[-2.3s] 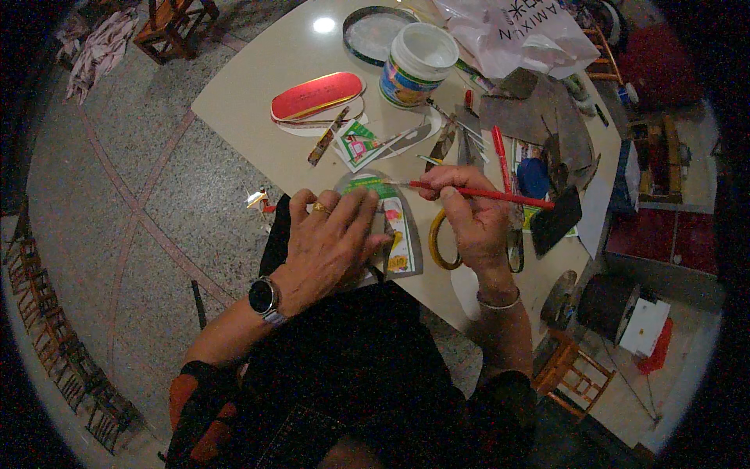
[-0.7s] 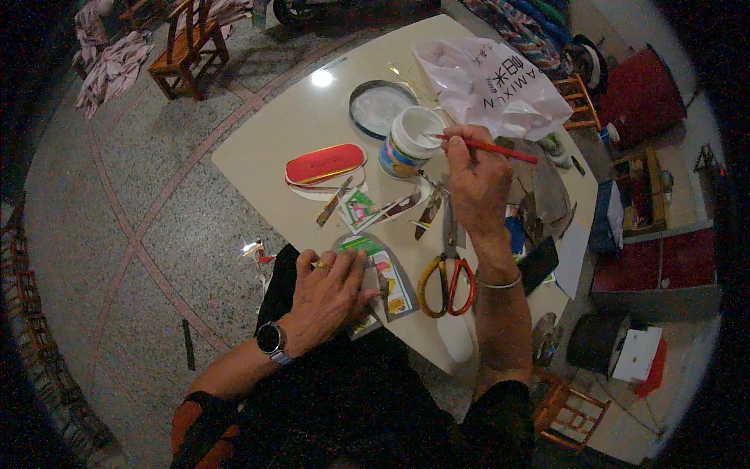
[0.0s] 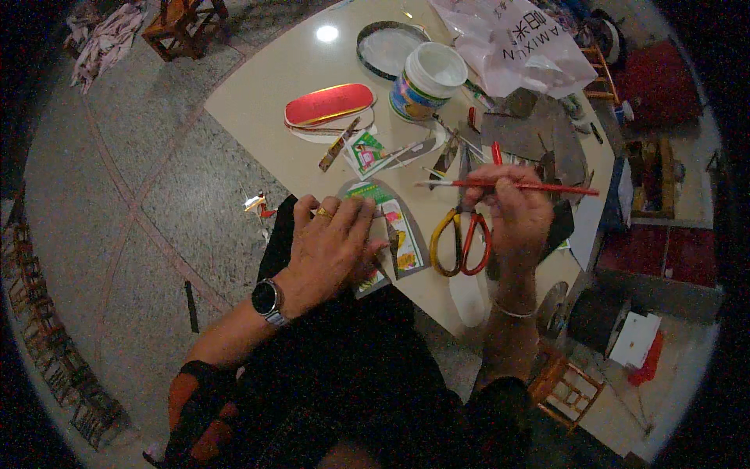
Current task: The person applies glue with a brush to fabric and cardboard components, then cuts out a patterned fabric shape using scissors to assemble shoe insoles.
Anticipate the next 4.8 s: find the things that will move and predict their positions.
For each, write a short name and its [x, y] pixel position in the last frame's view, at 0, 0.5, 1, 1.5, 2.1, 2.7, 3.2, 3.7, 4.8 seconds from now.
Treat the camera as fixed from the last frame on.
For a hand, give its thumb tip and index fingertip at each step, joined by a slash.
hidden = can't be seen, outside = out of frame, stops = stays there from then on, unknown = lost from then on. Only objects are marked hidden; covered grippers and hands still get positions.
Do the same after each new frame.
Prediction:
red-handled glue brush: [516, 185] [490, 221] [482, 243] [495, 290] [505, 265] [492, 259] [550, 135] [531, 98] [517, 145]
U-shaped gray fabric and printed cardboard shoe upper: [381, 213] [380, 216] [371, 212] [369, 211] [369, 208] [369, 208] [378, 201] [369, 200] [368, 201]
left hand: [376, 242]/[370, 202] [374, 240]/[368, 201] [363, 233]/[355, 194] [361, 233]/[355, 193] [362, 227]/[353, 190] [360, 224]/[351, 189] [370, 219]/[356, 186] [355, 221]/[351, 201] [327, 220]/[345, 201]
right hand: [504, 180]/[489, 173] [464, 218]/[452, 212] [456, 237]/[446, 234] [468, 284]/[458, 273] [493, 255]/[482, 243] [478, 247]/[470, 241] [536, 120]/[527, 104] [506, 82]/[496, 78] [502, 130]/[473, 135]

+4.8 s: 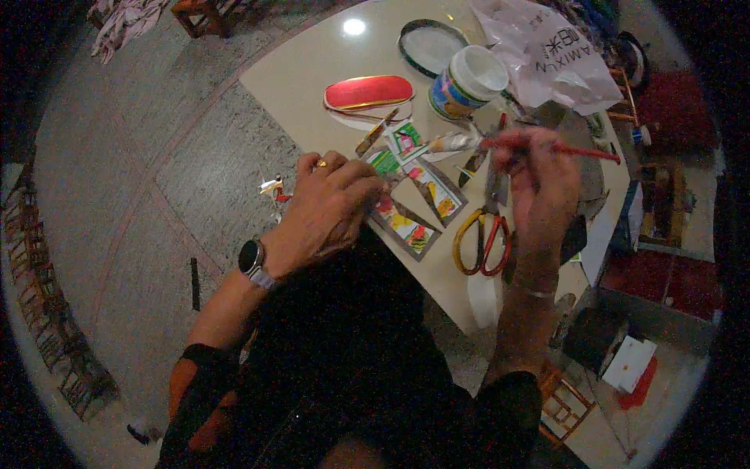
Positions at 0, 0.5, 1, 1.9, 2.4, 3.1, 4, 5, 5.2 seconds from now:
red-handled glue brush: [551, 148] [465, 215] [467, 223] [534, 98] [560, 108] [477, 220] [492, 275] [509, 257] [507, 248]
right hand: [538, 133]/[511, 134] [436, 214]/[422, 209] [434, 218]/[421, 212] [516, 86]/[510, 82] [568, 100]/[553, 95] [441, 221]/[428, 216] [464, 267]/[452, 266] [494, 250]/[484, 246] [500, 240]/[488, 236]

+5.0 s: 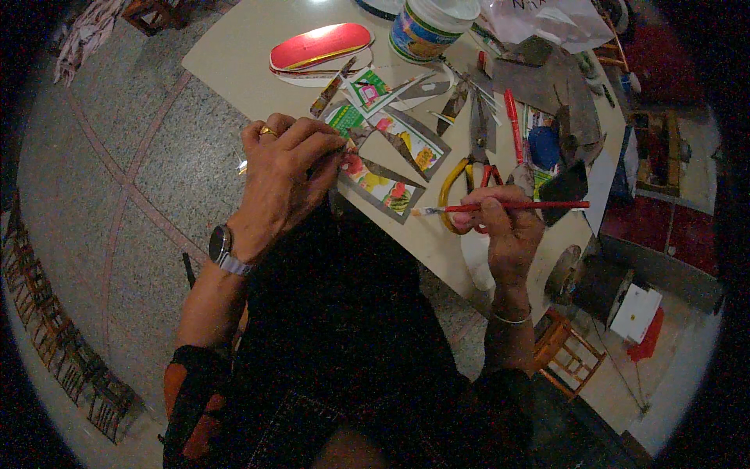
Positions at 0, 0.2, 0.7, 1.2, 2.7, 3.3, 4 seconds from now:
red-handled glue brush: [506, 206] [503, 196] [508, 188] [557, 169] [553, 41] stops
scissors with red and yellow handles: [478, 156] [478, 156] [478, 156] [478, 156] [479, 146] [474, 245] [437, 263]
green and white printed cardboard scrap: [369, 89] [369, 89] [369, 89] [369, 89] [368, 95] [352, 108] [348, 111]
left hand: [333, 159]/[340, 142] [331, 159]/[339, 144] [332, 157]/[340, 144] [330, 161]/[335, 149] [347, 197]/[359, 163] [348, 185]/[364, 164] [345, 180]/[364, 159]
right hand: [489, 198]/[476, 195] [494, 187]/[480, 184] [491, 179]/[477, 177] [551, 157]/[540, 137] [477, 195]/[491, 165] [470, 269]/[472, 249] [441, 279]/[425, 262]

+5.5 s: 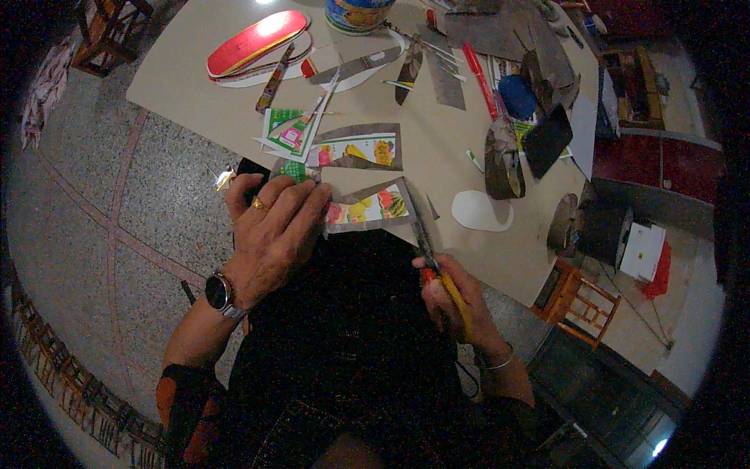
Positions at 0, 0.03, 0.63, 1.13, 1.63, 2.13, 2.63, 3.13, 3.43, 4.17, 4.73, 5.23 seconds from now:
scissors with red and yellow handles: [429, 258] [429, 258] [430, 253] [434, 264] [425, 255] [430, 242] [417, 248] [426, 240] [422, 236] [416, 235] [420, 237] [445, 184]
U-shaped gray fabric and printed cardboard shoe upper: [330, 179] [331, 179] [331, 181] [328, 186] [334, 192] [332, 189] [330, 188] [331, 187] [332, 189] [334, 193] [334, 195] [327, 209]
green and white printed cardboard scrap: [289, 134] [289, 134] [289, 134] [283, 146] [284, 149] [282, 153] [282, 153] [282, 153] [282, 153] [282, 153] [282, 153] [300, 146]
left hand: [310, 216]/[325, 188] [310, 217]/[326, 188] [311, 214]/[325, 188] [308, 224]/[327, 194] [311, 231]/[329, 200] [313, 235]/[328, 200] [311, 235]/[325, 201] [312, 226]/[321, 202] [310, 237]/[322, 203] [313, 240]/[325, 205] [314, 241]/[325, 209] [309, 231]/[287, 195]
right hand: [429, 281]/[419, 261] [430, 281]/[419, 261] [431, 279]/[422, 260] [439, 281]/[417, 266] [436, 273]/[402, 256] [450, 261]/[406, 248] [448, 258]/[390, 262] [443, 256]/[403, 244] [423, 254]/[402, 237] [413, 251]/[399, 238] [421, 252]/[409, 237] [440, 221]/[459, 178]

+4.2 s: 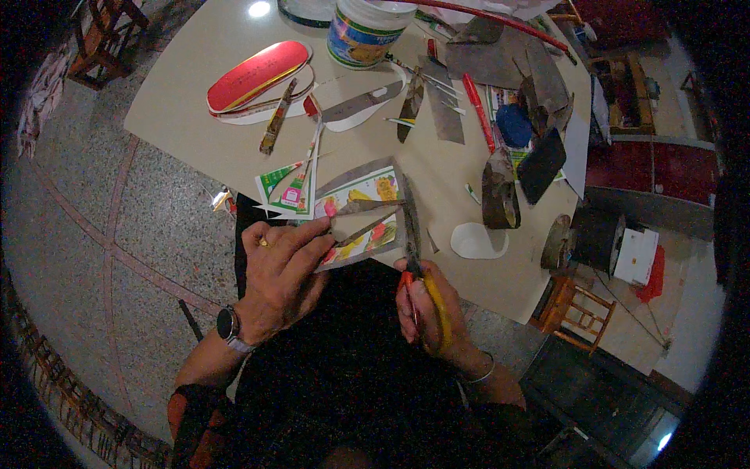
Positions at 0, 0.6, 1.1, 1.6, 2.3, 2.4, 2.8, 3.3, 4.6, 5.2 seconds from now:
scissors with red and yellow handles: [414, 264] [418, 266] [442, 215] [436, 209] [434, 217] stops
U-shaped gray fabric and printed cardboard shoe upper: [336, 225] [336, 227] [330, 242] [329, 235] [317, 241] [311, 244] [275, 261] [348, 308] [509, 312] [509, 315]
green and white printed cardboard scrap: [288, 191] [288, 191] [304, 182] [313, 174] [320, 155] [321, 149] [293, 154] stops
left hand: [316, 270]/[328, 238] [317, 271]/[328, 242] [312, 262]/[293, 229] [306, 247]/[308, 229] [299, 250]/[296, 235] [293, 252]/[290, 237] [271, 265]/[270, 247] [331, 317]/[326, 302] [229, 314]/[224, 318] [226, 309]/[217, 314]
right hand: [412, 279]/[398, 266] [420, 280]/[407, 265] [436, 249]/[454, 208] [443, 238]/[451, 207] [355, 141]/[352, 132] [360, 136]/[352, 127] [352, 216]/[327, 158] [353, 325]/[350, 298] [514, 315]/[523, 306] [513, 316]/[520, 308]

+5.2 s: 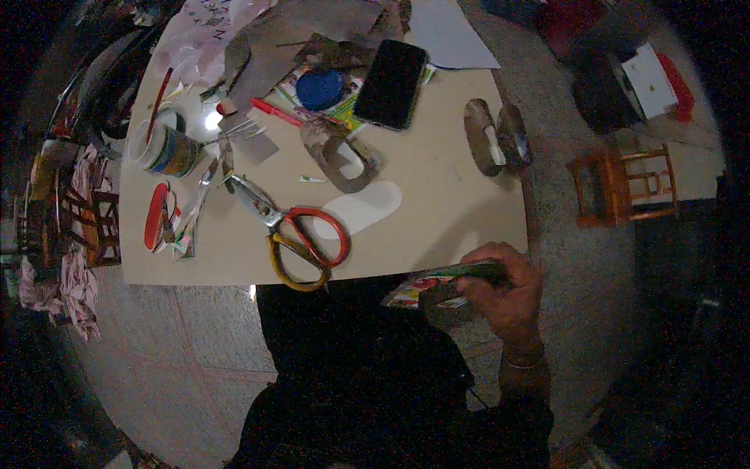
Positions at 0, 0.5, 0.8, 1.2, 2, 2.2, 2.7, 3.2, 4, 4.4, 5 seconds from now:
U-shaped gray fabric and printed cardboard shoe upper: [451, 283] [453, 297] [487, 305] [489, 286] [459, 324] [473, 323] [501, 311] [451, 291] [321, 377] [268, 381] [292, 380]
insole with one white side and one red side: [362, 208] [362, 208] [362, 208] [362, 208] [362, 208] [363, 226] [397, 264] [319, 318] [213, 337] [233, 330] [262, 343]
left hand: [261, 369]/[265, 376] [223, 389]/[257, 389] [158, 370]/[205, 339] [161, 373]/[205, 338] [319, 342]/[306, 293] [400, 303]/[372, 240] [396, 308]/[418, 287] [311, 343]/[316, 337] [190, 386]/[187, 362] [208, 386]/[206, 355] [233, 369]/[237, 358]
right hand: [460, 281]/[469, 265] [478, 288]/[484, 268] [519, 291]/[534, 247] [524, 274]/[534, 237] [477, 319]/[493, 292] [491, 320]/[504, 298] [523, 303]/[533, 282] [471, 280]/[473, 259] [324, 377]/[310, 359] [273, 387]/[262, 371] [296, 380]/[284, 368]

